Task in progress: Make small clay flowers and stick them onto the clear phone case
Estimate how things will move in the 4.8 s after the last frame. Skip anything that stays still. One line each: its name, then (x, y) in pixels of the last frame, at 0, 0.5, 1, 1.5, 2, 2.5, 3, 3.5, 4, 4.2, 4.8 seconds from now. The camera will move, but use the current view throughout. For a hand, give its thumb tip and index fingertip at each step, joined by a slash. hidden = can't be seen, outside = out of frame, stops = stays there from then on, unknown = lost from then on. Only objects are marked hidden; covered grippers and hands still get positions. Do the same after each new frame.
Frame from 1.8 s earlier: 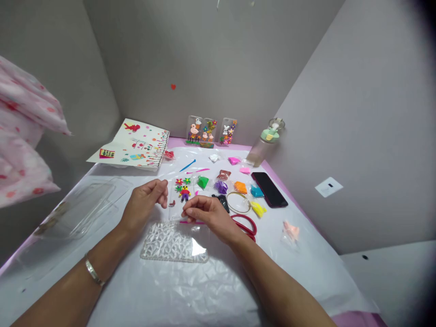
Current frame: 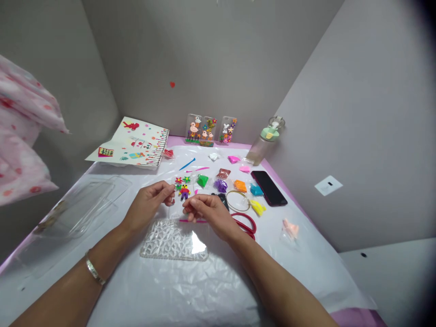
left hand: (176, 185)/(173, 197) (176, 192)/(174, 192) (172, 201)/(174, 203) (171, 202)/(174, 205) (170, 204)/(174, 205) (171, 204)/(174, 207) (172, 205)/(176, 206) (172, 207)/(175, 208) (175, 208)/(175, 207) (181, 200)/(185, 197) (185, 207)/(188, 207)
right hand: (189, 200)/(183, 209) (188, 201)/(193, 210) (188, 202)/(192, 211) (188, 202)/(192, 211) (187, 202)/(192, 212) (189, 201)/(193, 212) (192, 199)/(186, 199) (190, 202)/(187, 199) (191, 201)/(189, 198) (191, 201)/(190, 197) (187, 205)/(190, 205)

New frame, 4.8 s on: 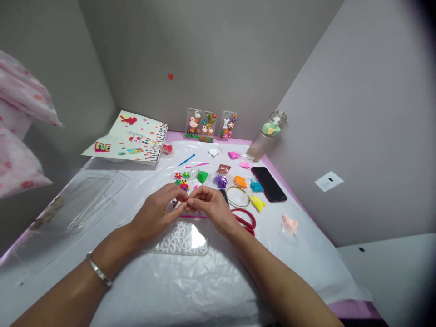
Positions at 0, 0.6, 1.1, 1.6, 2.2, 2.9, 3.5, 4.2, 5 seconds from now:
left hand: (184, 203)/(187, 203) (181, 190)/(186, 187) (179, 184)/(173, 195) (183, 191)/(180, 191) (183, 192)/(185, 191) (185, 196)/(184, 196) (186, 193)/(175, 210) (187, 197)/(188, 196) (186, 202)/(186, 193)
right hand: (186, 201)/(189, 201) (196, 190)/(193, 188) (201, 185)/(201, 186) (197, 188)/(195, 186) (193, 194)/(192, 197) (188, 197)/(188, 197) (180, 206)/(182, 200) (188, 195)/(184, 202) (185, 201)/(184, 204)

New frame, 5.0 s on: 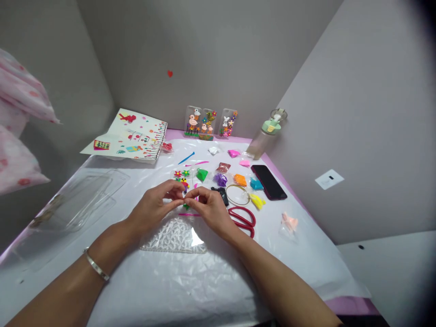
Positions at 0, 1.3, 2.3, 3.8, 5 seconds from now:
left hand: (186, 200)/(186, 191) (176, 187)/(175, 185) (175, 189)/(177, 186) (183, 194)/(187, 191) (175, 183)/(178, 178)
right hand: (185, 199)/(184, 202) (182, 203)/(178, 203) (180, 202)/(180, 203) (184, 194)/(186, 191) (182, 203)/(178, 203)

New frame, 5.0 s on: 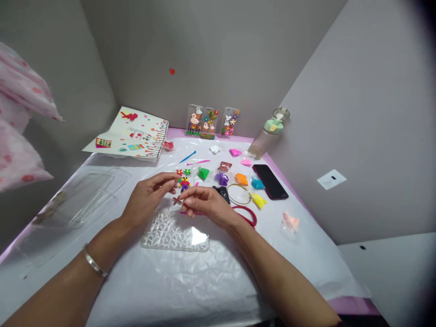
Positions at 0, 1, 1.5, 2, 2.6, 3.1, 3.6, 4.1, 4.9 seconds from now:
left hand: (177, 181)/(180, 177) (174, 176)/(173, 179) (179, 183)/(180, 188) (183, 196)/(187, 197) (174, 179)/(175, 176) (161, 173)/(163, 172) (160, 170)/(163, 175) (172, 192)/(173, 192) (170, 198)/(176, 199)
right hand: (184, 202)/(180, 201) (186, 192)/(186, 200) (188, 191)/(187, 197) (186, 192)/(187, 201) (183, 202)/(182, 195) (184, 197)/(186, 196) (184, 199)/(182, 197) (184, 199)/(180, 198) (186, 205)/(177, 203)

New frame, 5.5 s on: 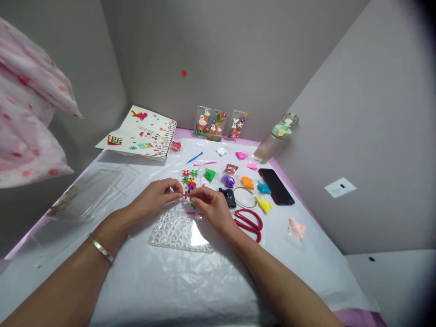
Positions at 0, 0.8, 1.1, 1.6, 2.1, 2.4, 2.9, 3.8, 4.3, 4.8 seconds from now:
small brown clay flower: (186, 195) (193, 188) (195, 190) (195, 191) (195, 192) (196, 193) (195, 194) (190, 197) stops
left hand: (181, 195)/(182, 198) (190, 187)/(187, 188) (192, 188)/(189, 189) (194, 193)/(191, 190) (194, 191)/(195, 194) (195, 193)/(195, 195) (195, 192)/(194, 196) (194, 188)/(191, 196) (191, 192)/(189, 197) (193, 195)/(191, 199)
right hand: (190, 200)/(188, 196) (198, 192)/(198, 190) (198, 193)/(199, 190) (198, 193)/(199, 191) (197, 194)/(197, 193) (198, 194)/(197, 194) (198, 192)/(197, 193) (193, 197)/(193, 198) (196, 193)/(194, 194) (194, 198)/(194, 199)

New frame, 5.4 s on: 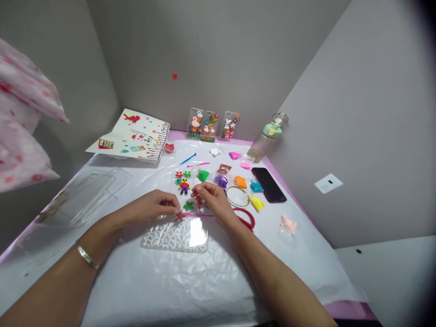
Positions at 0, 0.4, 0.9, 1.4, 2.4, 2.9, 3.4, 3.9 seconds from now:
left hand: (181, 212)/(178, 217) (180, 211)/(181, 218) (181, 209)/(176, 216) (182, 211)/(181, 213) (179, 205)/(179, 211) (180, 200)/(186, 197) (171, 180)/(176, 178) (164, 172)/(165, 167)
right hand: (194, 186)/(193, 193) (197, 184)/(195, 191) (200, 183)/(199, 190) (187, 201)/(183, 201) (185, 214)/(181, 222) (190, 204)/(183, 205) (195, 194)/(191, 200) (212, 183)/(208, 182)

